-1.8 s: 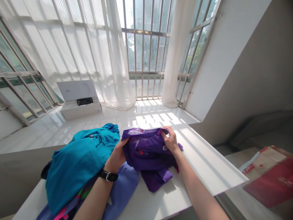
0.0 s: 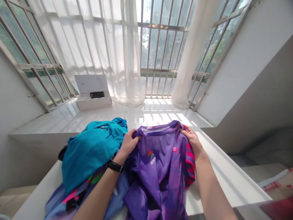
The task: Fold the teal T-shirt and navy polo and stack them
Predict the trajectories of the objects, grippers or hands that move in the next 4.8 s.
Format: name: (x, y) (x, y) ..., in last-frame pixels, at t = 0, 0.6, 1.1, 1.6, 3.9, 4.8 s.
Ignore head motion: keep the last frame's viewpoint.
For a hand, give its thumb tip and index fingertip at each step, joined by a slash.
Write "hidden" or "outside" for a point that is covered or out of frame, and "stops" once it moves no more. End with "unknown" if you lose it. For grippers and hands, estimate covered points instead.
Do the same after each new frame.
purple T-shirt with pink striped sleeve: (159, 171) (158, 171) (158, 171) (157, 172) (154, 177) (155, 173)
left hand: (143, 135)/(142, 134) (144, 137)/(143, 131) (142, 131)/(143, 133) (139, 128)/(138, 129) (148, 135)/(148, 138) (148, 137)/(145, 136)
right hand: (180, 129)/(181, 127) (182, 126)/(186, 127) (185, 125)/(187, 125) (179, 127)/(179, 127) (152, 152)/(148, 152) (168, 130)/(166, 136)

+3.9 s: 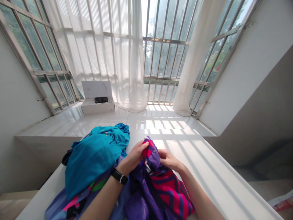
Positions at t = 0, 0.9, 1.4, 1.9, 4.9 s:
purple T-shirt with pink striped sleeve: (157, 186) (157, 182) (159, 185) (158, 187) (177, 167)
left hand: (151, 142)/(151, 145) (151, 144)/(147, 143) (153, 150)/(147, 144) (154, 156)/(150, 154) (147, 138)/(149, 138)
right hand: (154, 160)/(151, 160) (171, 138)/(168, 144) (172, 137)/(165, 140) (165, 142)/(162, 148) unknown

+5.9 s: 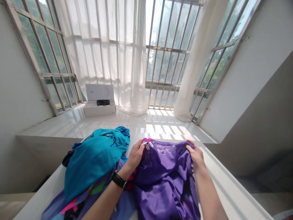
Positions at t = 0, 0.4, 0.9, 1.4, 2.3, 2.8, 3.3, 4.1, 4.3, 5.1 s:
purple T-shirt with pink striped sleeve: (165, 180) (165, 183) (166, 182) (165, 184) (170, 175) (167, 176) (167, 175) (165, 172) (166, 173) (171, 177)
left hand: (146, 143)/(148, 145) (148, 144)/(148, 144) (140, 144)/(141, 138) (152, 170)/(152, 162) (158, 169)/(154, 161) (152, 161)/(151, 154) outside outside/(173, 215) (173, 206)/(170, 204) (137, 139)/(139, 147)
right hand: (185, 144)/(186, 140) (187, 144)/(194, 139) (194, 145)/(193, 141) (170, 155)/(170, 154) (166, 141)/(167, 139) unknown

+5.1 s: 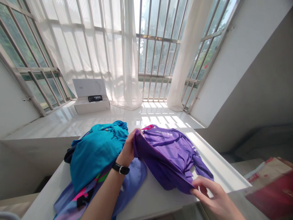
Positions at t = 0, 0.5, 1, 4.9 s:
purple T-shirt with pink striped sleeve: (169, 158) (164, 170) (160, 160) (171, 167)
left hand: (137, 129)/(140, 136) (159, 166)/(158, 161) (154, 153)/(152, 152) (162, 167)/(159, 152)
right hand: (190, 190)/(191, 192) (182, 165)/(182, 160) (170, 151)/(171, 147) unknown

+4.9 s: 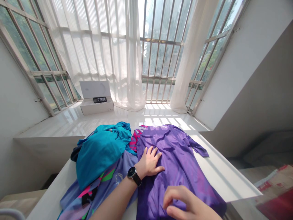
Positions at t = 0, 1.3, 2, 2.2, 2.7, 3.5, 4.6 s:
purple T-shirt with pink striped sleeve: (174, 170) (177, 168) (170, 161) (171, 158) (173, 157) (172, 159) (171, 166)
left hand: (165, 170)/(162, 154) (144, 143)/(143, 143) (140, 128)/(133, 124) (144, 131)/(139, 126) (154, 138)/(152, 131) (152, 145)/(153, 138) (158, 157)/(158, 149)

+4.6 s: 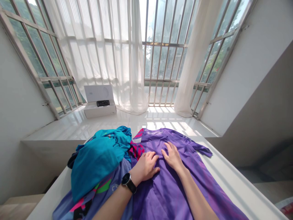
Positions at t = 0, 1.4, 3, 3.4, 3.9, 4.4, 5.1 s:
purple T-shirt with pink striped sleeve: (174, 177) (178, 179) (179, 179) (182, 180) (183, 180) (183, 182) (185, 183)
left hand: (160, 167)/(160, 157) (148, 162)/(147, 155) (142, 137)/(141, 139) (149, 147)/(150, 145) (151, 159)/(149, 151) (152, 154)/(152, 152) (156, 165)/(154, 153)
right hand: (163, 149)/(163, 144) (162, 149)/(166, 142) (148, 146)/(146, 143) (167, 137)/(164, 139) unknown

